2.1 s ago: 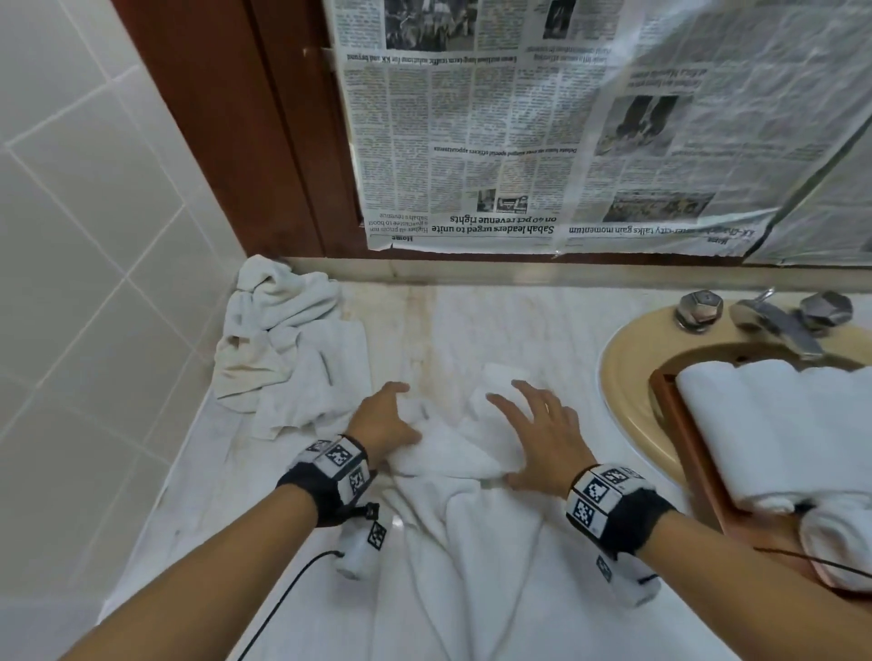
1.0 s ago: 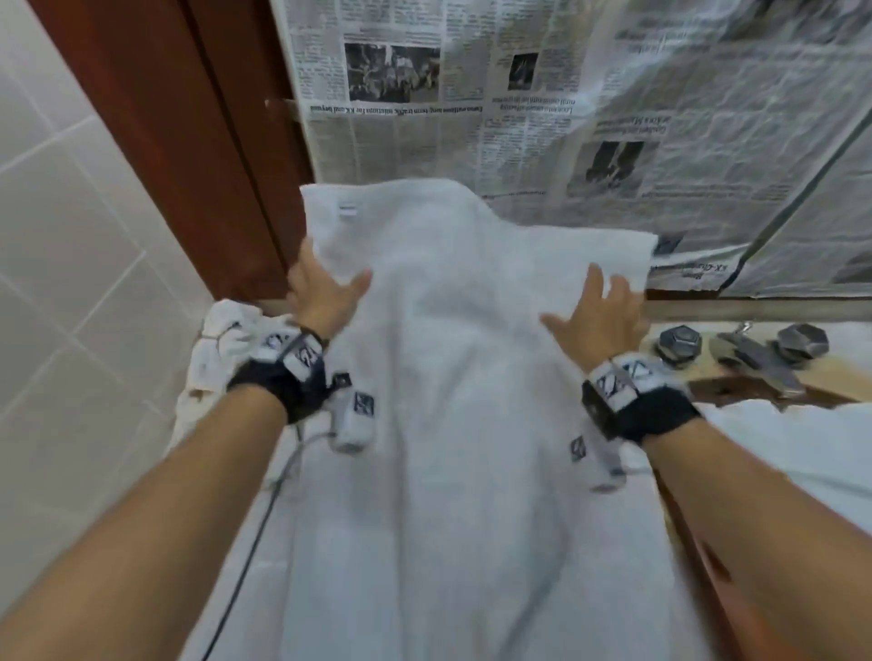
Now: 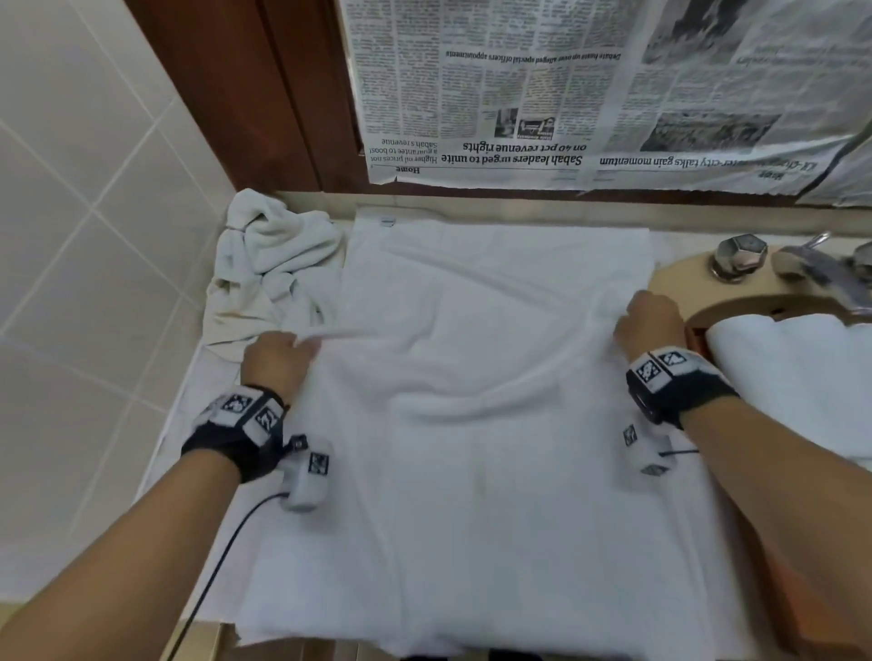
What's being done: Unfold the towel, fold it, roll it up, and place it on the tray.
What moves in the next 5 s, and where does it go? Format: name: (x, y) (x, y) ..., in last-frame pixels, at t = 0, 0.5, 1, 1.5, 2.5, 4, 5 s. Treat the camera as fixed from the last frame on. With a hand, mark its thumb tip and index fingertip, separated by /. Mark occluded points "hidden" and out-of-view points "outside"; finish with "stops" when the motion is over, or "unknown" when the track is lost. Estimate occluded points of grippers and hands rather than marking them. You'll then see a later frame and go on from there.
white towel: (484, 423) (464, 426) (482, 433) (481, 435) (481, 425) (421, 413) (451, 381)
left hand: (316, 340)/(303, 367) (296, 438)/(276, 460) (304, 464)/(286, 475) (291, 420)/(277, 445) (703, 462)/(636, 433) (358, 388)/(343, 393) (389, 306)/(370, 307)
right hand: (630, 323)/(634, 317) (629, 496)/(665, 495) (627, 480)/(645, 473) (678, 449)/(679, 444) (646, 299)/(659, 290) (455, 360)/(448, 346) (521, 278)/(533, 243)

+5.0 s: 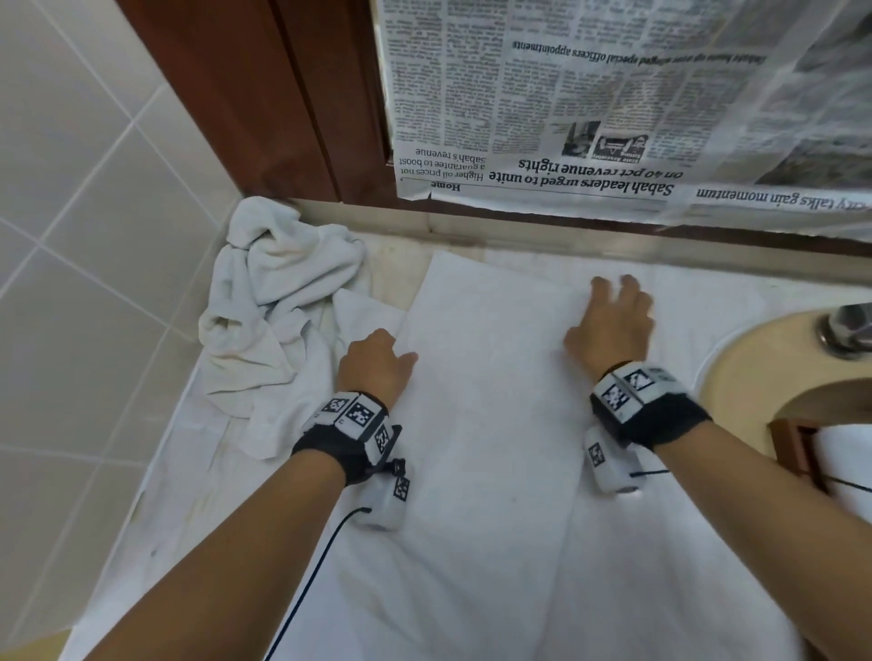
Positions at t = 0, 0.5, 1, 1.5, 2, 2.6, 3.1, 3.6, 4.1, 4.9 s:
white towel: (477, 450) (488, 499) (476, 547) (508, 555) (526, 523) (532, 503) (526, 510) (551, 500) (563, 548) (517, 584)
left hand: (410, 351)/(388, 347) (391, 477)/(366, 458) (423, 617)/(383, 628) (360, 644)/(343, 644) (433, 448)/(420, 482) (485, 446)/(482, 385) (503, 406)/(486, 341) (498, 403)/(490, 353) (532, 569)/(518, 452) outside/(400, 545)
right hand: (574, 330)/(592, 286) (517, 413)/(528, 360) (478, 497)/(529, 442) (542, 468)/(576, 407) (514, 421)/(529, 372) (523, 380)/(539, 324) (540, 515)/(567, 433) (603, 521)/(640, 471) outside outside

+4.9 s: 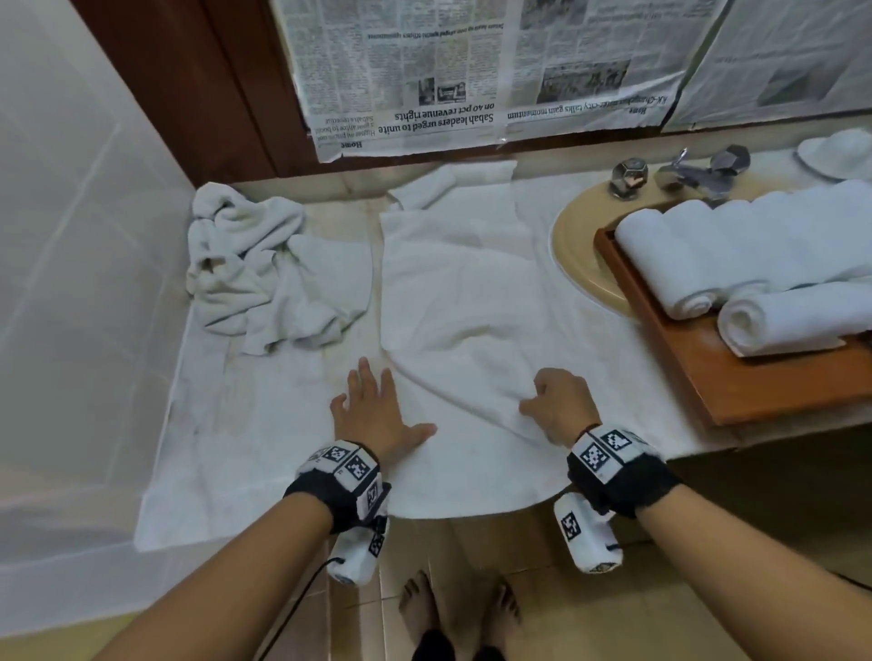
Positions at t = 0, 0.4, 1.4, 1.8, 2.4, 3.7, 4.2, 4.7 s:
white towel: (463, 348) (473, 344) (487, 347) (483, 343) (485, 340) (465, 292) (472, 289) (477, 291)
left hand: (430, 422)/(384, 369) (416, 393)/(408, 430) (431, 439)/(421, 453) (432, 486)/(407, 486) (445, 400)/(426, 354) (416, 284)/(400, 261) (435, 374)/(415, 337) (486, 414)/(472, 368)
right hand: (528, 404)/(540, 402) (487, 492)/(485, 470) (623, 465)/(622, 446) (551, 437)/(589, 402) (578, 392)/(595, 378) (510, 336)/(524, 299) (549, 364)/(562, 335) (573, 394)/(550, 377)

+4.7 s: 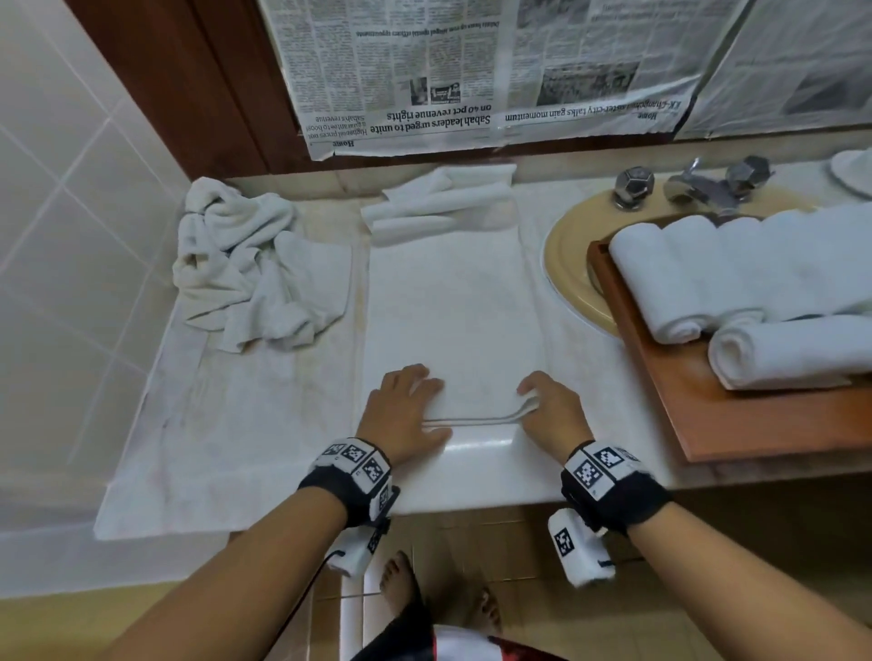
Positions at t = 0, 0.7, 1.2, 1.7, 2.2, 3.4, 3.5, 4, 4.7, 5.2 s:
white towel: (450, 303) (447, 306) (450, 311) (448, 309) (446, 303) (444, 305) (443, 303) (445, 311) (447, 314) (450, 321)
left hand: (449, 430)/(442, 381) (389, 454)/(393, 432) (381, 417)/(381, 414) (380, 443)/(377, 434) (376, 400)/(372, 382) (414, 431)/(408, 415) (417, 442)/(416, 409) (428, 394)/(430, 386) (446, 402)/(429, 403) (452, 419)/(438, 410)
right hand: (540, 417)/(519, 396) (544, 401)/(539, 402) (550, 408)/(542, 406) (544, 438)/(531, 424) (538, 393)/(525, 390) (489, 439)/(480, 412) (501, 431)/(482, 411) (462, 444)/(465, 416) (490, 448)/(476, 419) (452, 436)/(453, 394)

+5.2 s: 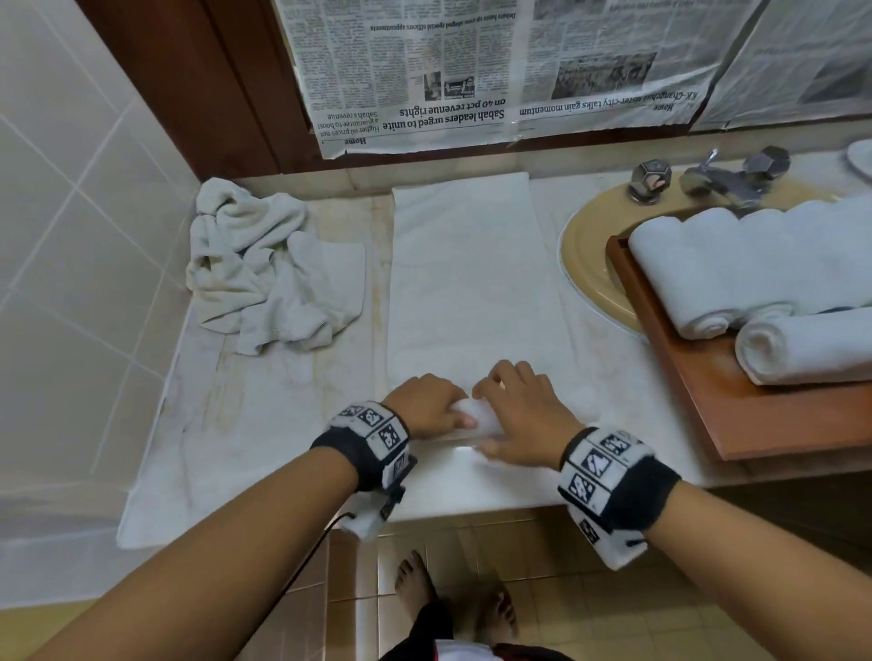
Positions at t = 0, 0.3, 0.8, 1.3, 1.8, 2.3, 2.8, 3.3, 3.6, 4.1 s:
white towel: (473, 320) (475, 319) (477, 338) (484, 342) (488, 350) (487, 350) (504, 360) (517, 359) (508, 380) (504, 367)
left hand: (477, 419)/(461, 411) (486, 418)/(479, 391) (483, 426)/(472, 417) (469, 465)/(467, 408) (479, 431)/(474, 395) (469, 408)/(482, 380) (439, 371)/(423, 393) (465, 433)/(471, 370) (490, 432)/(475, 401) (484, 421)/(473, 351)
right hand: (478, 437)/(477, 394) (494, 423)/(492, 402) (509, 441)/(504, 406) (495, 405)/(498, 384) (489, 397)/(494, 376) (514, 443)/(503, 398) (512, 378)/(505, 367) (491, 408)/(498, 374) (503, 451)/(529, 394) (495, 371)/(511, 363)

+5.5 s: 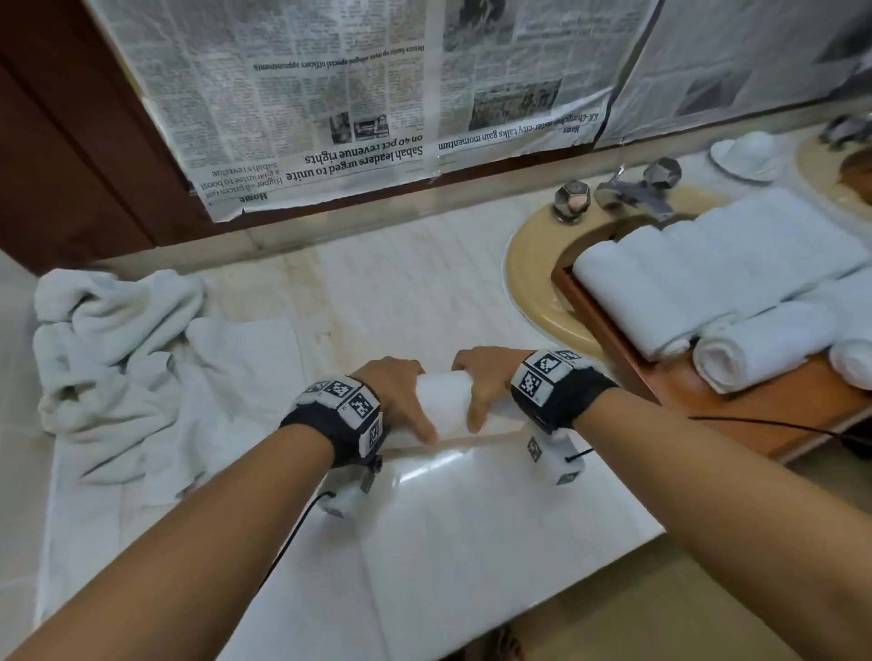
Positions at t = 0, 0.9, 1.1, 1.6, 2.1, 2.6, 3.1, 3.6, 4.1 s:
white towel: (447, 402) (763, 424) (797, 414) (821, 397) (807, 388) (828, 389) hidden hidden hidden
crumpled white towel: (157, 379) (157, 379) (157, 379) (157, 379) (157, 379) (157, 379) (167, 370) (220, 389) (301, 405)
left hand: (438, 445)/(426, 392) (603, 422)/(580, 365) (733, 429)/(707, 379) (788, 461)/(784, 388) (734, 446)/(747, 387) (703, 442)/(692, 372) (256, 436)/(200, 382) (333, 448)/(324, 424) (256, 406)/(244, 411)
right hand: (465, 433)/(453, 379) (744, 411)/(788, 401) (826, 372)/(845, 417) (817, 379)/(865, 399) (799, 377)/(846, 401) (742, 356)/(767, 335) (373, 401)/(380, 360) (359, 477)/(319, 411) (496, 410)/(492, 399)

